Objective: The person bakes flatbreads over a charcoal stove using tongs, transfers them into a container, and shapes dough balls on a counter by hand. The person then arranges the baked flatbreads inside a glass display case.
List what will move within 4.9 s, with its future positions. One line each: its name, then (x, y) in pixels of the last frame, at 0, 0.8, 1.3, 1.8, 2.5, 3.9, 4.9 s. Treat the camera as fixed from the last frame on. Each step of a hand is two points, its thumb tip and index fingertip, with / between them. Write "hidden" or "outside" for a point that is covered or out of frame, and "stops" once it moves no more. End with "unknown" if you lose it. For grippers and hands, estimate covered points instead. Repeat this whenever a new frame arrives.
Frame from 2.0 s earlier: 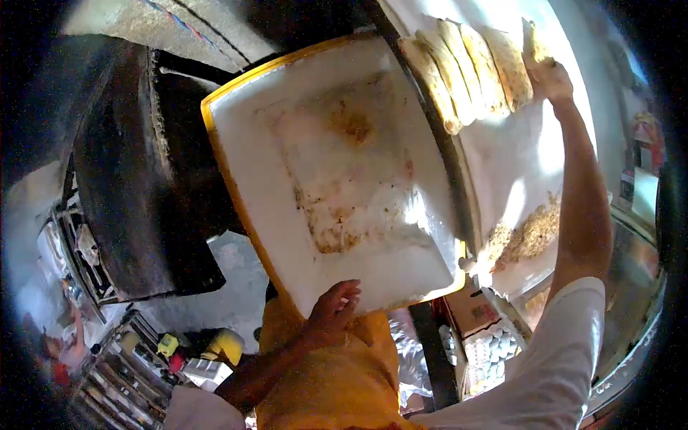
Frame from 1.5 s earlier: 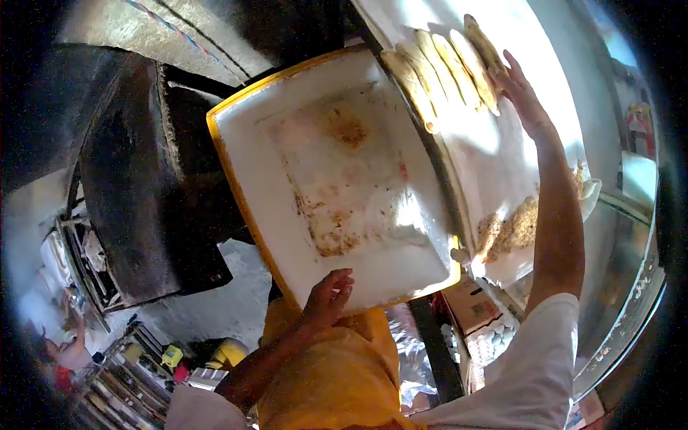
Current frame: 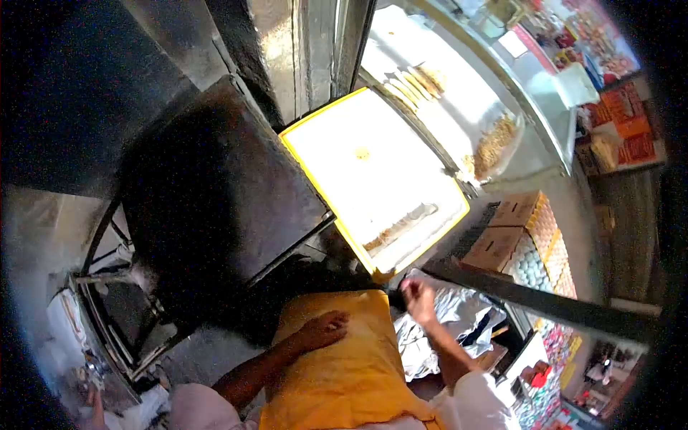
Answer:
square baked flatbread: (430, 75) (430, 75) (430, 75) (430, 75) (430, 75) (430, 75) (444, 78)
left hand: (345, 331)/(347, 319) (344, 426)/(351, 402) outside outside outside (470, 108)/(463, 98) (453, 88)/(442, 60)
right hand: (413, 280)/(409, 282) outside/(351, 409) outside outside (342, 422)/(348, 418) (575, 130)/(569, 117) (557, 124)/(556, 117)

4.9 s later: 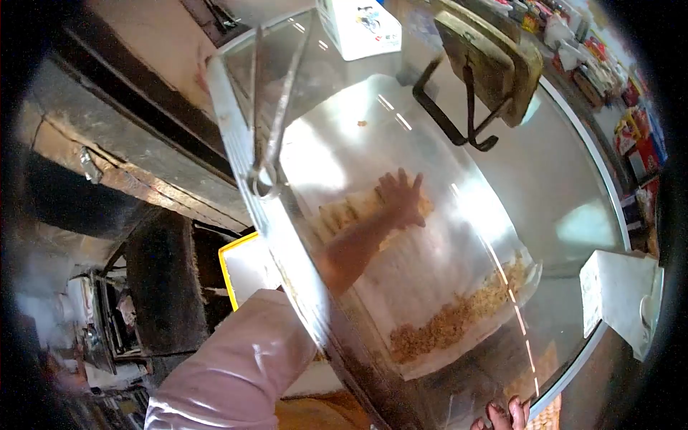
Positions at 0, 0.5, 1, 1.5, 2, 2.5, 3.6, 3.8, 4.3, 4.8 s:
square baked flatbread: (417, 202) (466, 163) (482, 163) stops
square baked flatbread: (371, 210) (371, 210) (371, 210) (394, 222) (427, 160) (460, 137) (454, 135) stops
left hand: (422, 224)/(418, 172) (471, 151)/(447, 151) (479, 170)/(479, 164) (402, 240)/(401, 190) (426, 145)/(434, 150) (458, 152)/(458, 142) (367, 302)/(377, 284) (325, 422)/(342, 405) outside/(232, 428) (195, 403)/(194, 402)
right hand: (478, 422)/(479, 416) (471, 429)/(477, 418) outside outside/(488, 423) outside/(485, 413) outside/(477, 413) outside/(478, 422) outside outside outside

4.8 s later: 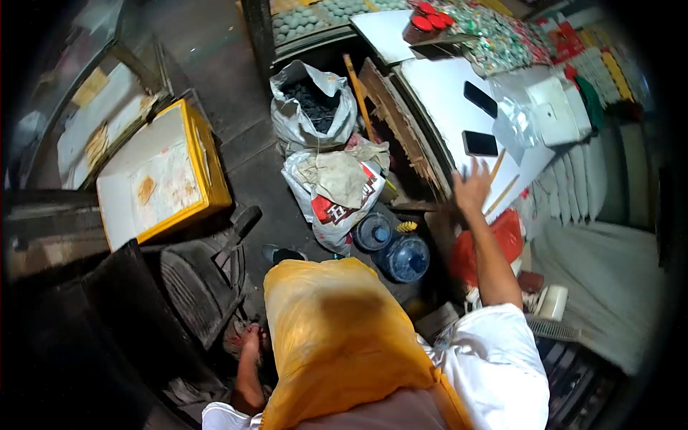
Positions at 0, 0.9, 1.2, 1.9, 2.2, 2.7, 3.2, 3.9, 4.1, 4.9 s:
bamboo tongs: (496, 183) (483, 189) outside hidden hidden hidden hidden (310, 311) (387, 280) (263, 400)
left hand: (256, 323)/(258, 325) (340, 396)/(335, 381) outside unknown
right hand: (458, 173)/(476, 157) (477, 187)/(471, 191) outside unknown

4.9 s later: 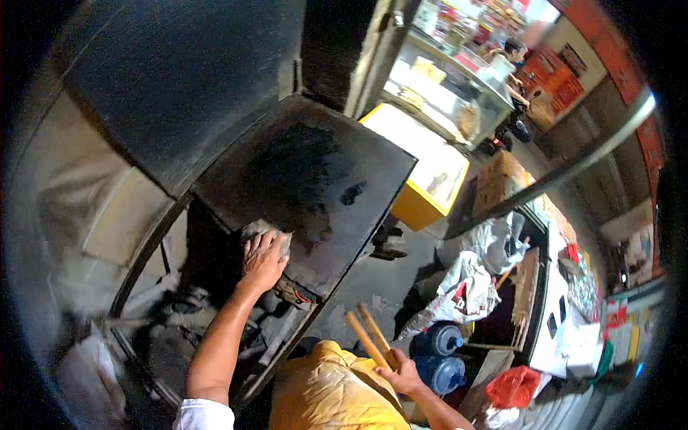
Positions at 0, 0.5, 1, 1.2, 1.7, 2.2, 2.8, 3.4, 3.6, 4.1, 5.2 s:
bamboo tongs: (373, 341) (345, 353) (324, 327) (322, 325) (329, 318) (353, 318) (399, 334) (421, 309) (420, 304) (423, 295) (451, 360)
black griddle plate with cloth-wrapped handle: (306, 188) (304, 186) (280, 216) (267, 234) (246, 260) (233, 273) (230, 275) (266, 232) (289, 207) (310, 184) (310, 184)
left hand: (286, 258)/(284, 235) (283, 245)/(277, 242) (245, 286)/(240, 287) (226, 307)/(220, 310) (201, 333)/(199, 338) (189, 352)/(186, 356) (173, 349)/(174, 349) (202, 296)/(203, 303) (223, 269)/(225, 277) (257, 244)/(256, 246) (305, 378)/(307, 376)
right hand: (376, 370)/(392, 351) (342, 382)/(365, 364) (330, 364)/(349, 338) (332, 361)/(348, 339) (341, 350)/(353, 331) (359, 351)/(373, 332) (401, 353)/(413, 349) (427, 326)/(429, 325) (427, 316)/(426, 321) (423, 315)/(427, 318) (452, 378)/(449, 380)

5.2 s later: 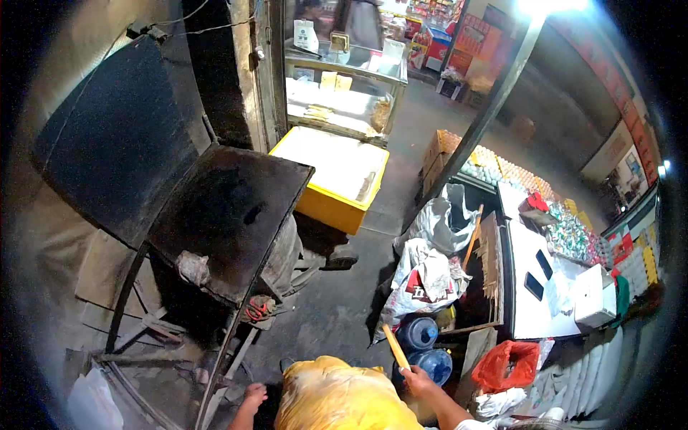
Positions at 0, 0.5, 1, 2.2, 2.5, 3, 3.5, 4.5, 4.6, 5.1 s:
bamboo tongs: (397, 350) (411, 365) (408, 362) (395, 360) (392, 358) stops
left hand: (262, 386)/(265, 385) (277, 375)/(275, 371) (263, 381)/(264, 379) (268, 382)/(268, 380) (268, 381)/(268, 379) (268, 380)/(268, 377) (268, 380)/(268, 377) (272, 383)/(271, 380) (272, 383)/(271, 380) (278, 340)/(291, 331)
right hand: (401, 370)/(402, 373) (414, 382)/(417, 391) (407, 378)/(411, 379) (397, 376)/(402, 379) (395, 375)/(401, 379) (394, 378)/(400, 381) stops

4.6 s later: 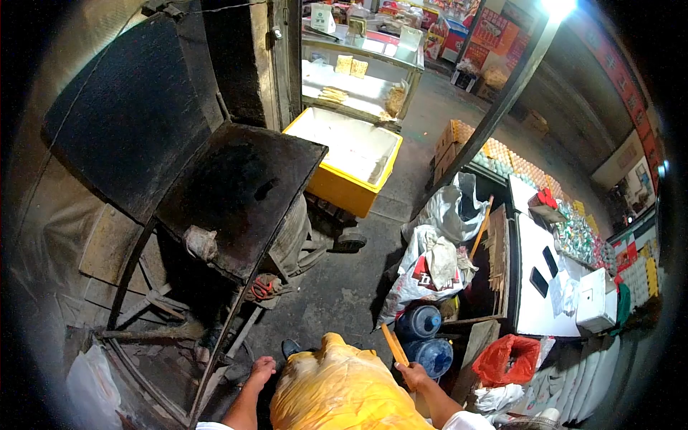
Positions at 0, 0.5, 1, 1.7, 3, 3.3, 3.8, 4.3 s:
left hand: (273, 362)/(273, 360) (285, 316)/(298, 307) outside outside outside/(509, 426) outside/(509, 424) outside/(516, 409) outside/(515, 392)

